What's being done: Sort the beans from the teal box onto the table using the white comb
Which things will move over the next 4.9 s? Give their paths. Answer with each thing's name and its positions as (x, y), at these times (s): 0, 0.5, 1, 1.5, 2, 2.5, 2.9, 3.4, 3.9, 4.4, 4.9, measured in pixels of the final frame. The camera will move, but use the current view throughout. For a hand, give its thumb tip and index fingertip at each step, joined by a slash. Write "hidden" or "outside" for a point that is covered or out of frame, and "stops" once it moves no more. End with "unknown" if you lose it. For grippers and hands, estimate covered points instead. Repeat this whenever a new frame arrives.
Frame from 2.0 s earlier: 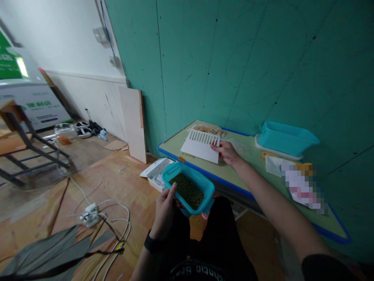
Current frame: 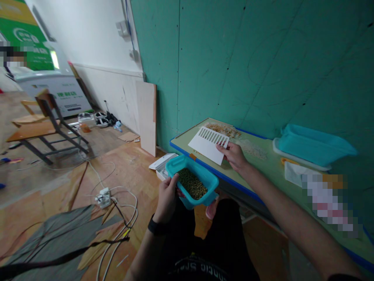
white slotted comb: (209, 145) (208, 145) (207, 145) (206, 145) (211, 145) (210, 146) (209, 147) (209, 149) (207, 150) (210, 147) (190, 145)
left hand: (180, 173)/(179, 185) (180, 170)/(178, 180) (180, 169)/(178, 180) (180, 168)/(177, 180) (184, 176)/(182, 189) (183, 177)/(182, 189) (184, 176)/(182, 187) (185, 175)/(183, 187) (185, 174)/(183, 185) (187, 175)/(185, 187) (185, 179)/(183, 191)
right hand: (215, 146)/(216, 145) (214, 146)/(215, 145) (213, 147)/(214, 145) (215, 147)/(216, 145) (218, 145)/(221, 145) (218, 147)/(220, 146) (217, 147)/(219, 147) (217, 149)/(218, 148) (216, 151)/(217, 149) (217, 150)/(218, 148) (198, 158)/(194, 152)

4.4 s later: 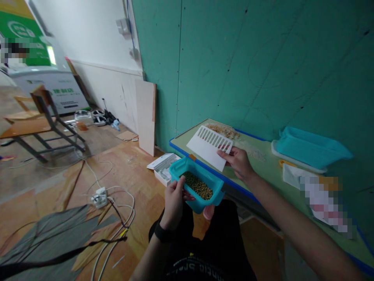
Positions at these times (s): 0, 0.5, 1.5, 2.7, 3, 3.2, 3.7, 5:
white slotted comb: (210, 148) (190, 146) (236, 160) (222, 148) (219, 142) (218, 139) (224, 139) (235, 142)
right hand: (217, 151)/(218, 149) (199, 158)/(194, 153) (246, 170)/(242, 168) (228, 155)/(229, 159) (224, 150)/(225, 154) (222, 146)/(224, 149) (228, 143)/(228, 145) (238, 147)/(239, 149)

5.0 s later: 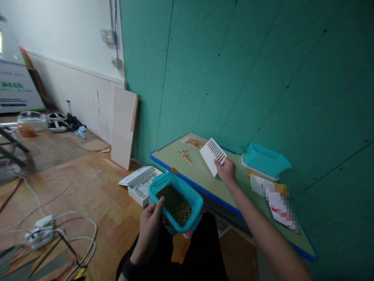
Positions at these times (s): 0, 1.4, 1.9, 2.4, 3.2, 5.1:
white slotted comb: (213, 156) (219, 163) (226, 159) (203, 147) (216, 155) (193, 144)
right hand: (215, 160)/(216, 162) (224, 166)/(225, 165) (230, 161)/(232, 162) (208, 151)/(209, 152) (220, 159)/(220, 160) (199, 149)/(199, 149)

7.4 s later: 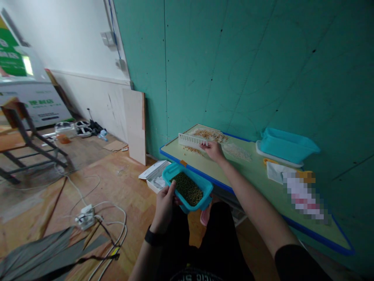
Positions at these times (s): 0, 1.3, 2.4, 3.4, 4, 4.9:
white slotted comb: (193, 142) (218, 148) (215, 152) (206, 152) (202, 155) (217, 149)
left hand: (177, 181)/(175, 193) (178, 183)/(176, 195) (179, 184)/(177, 196) (177, 182)/(176, 193) (173, 171)/(171, 181) (179, 180)/(177, 190)
right hand: (199, 145)/(202, 149) (224, 151)/(226, 151) (222, 152)/(224, 154) (214, 153)/(216, 154) (211, 157)/(212, 157) (223, 150)/(226, 150)

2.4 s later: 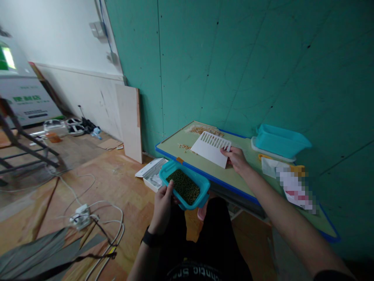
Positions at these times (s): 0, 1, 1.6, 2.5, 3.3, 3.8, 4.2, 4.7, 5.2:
white slotted comb: (211, 149) (203, 149) (198, 152) (213, 146) (210, 148) (208, 149) (206, 149) (203, 149) (202, 150)
left hand: (175, 181)/(174, 193) (173, 180)/(172, 191) (169, 168)/(167, 179) (175, 177)/(173, 187) stops
right hand: (218, 149)/(221, 151) (210, 150)/(212, 150) (207, 154)/(208, 154) (219, 146)/(223, 147) (216, 148)/(219, 149) (215, 148)/(218, 149) (213, 149)/(216, 150) (210, 150)/(213, 150) (210, 150)/(212, 151)

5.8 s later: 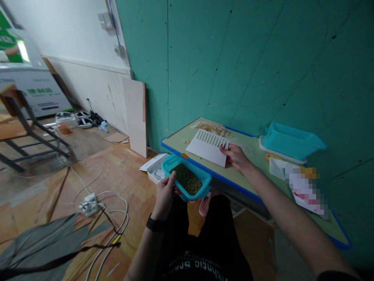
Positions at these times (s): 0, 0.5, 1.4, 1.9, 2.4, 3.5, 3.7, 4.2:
white slotted comb: (208, 148) (208, 148) (206, 149) (206, 153) (211, 146) (203, 151) (206, 148) (215, 142)
left hand: (177, 172)/(176, 183) (177, 172)/(176, 183) (177, 172)/(175, 184) (176, 171)/(175, 183) (174, 171)/(173, 183) (173, 166)/(171, 177) (173, 168)/(171, 179) (171, 171)/(172, 182)
right hand: (217, 148)/(219, 148) (217, 148)/(219, 149) (217, 150)/(217, 150) (214, 159)/(212, 153) (216, 152)/(219, 149) (211, 156)/(211, 153) (214, 153)/(215, 150) (220, 147)/(222, 144)

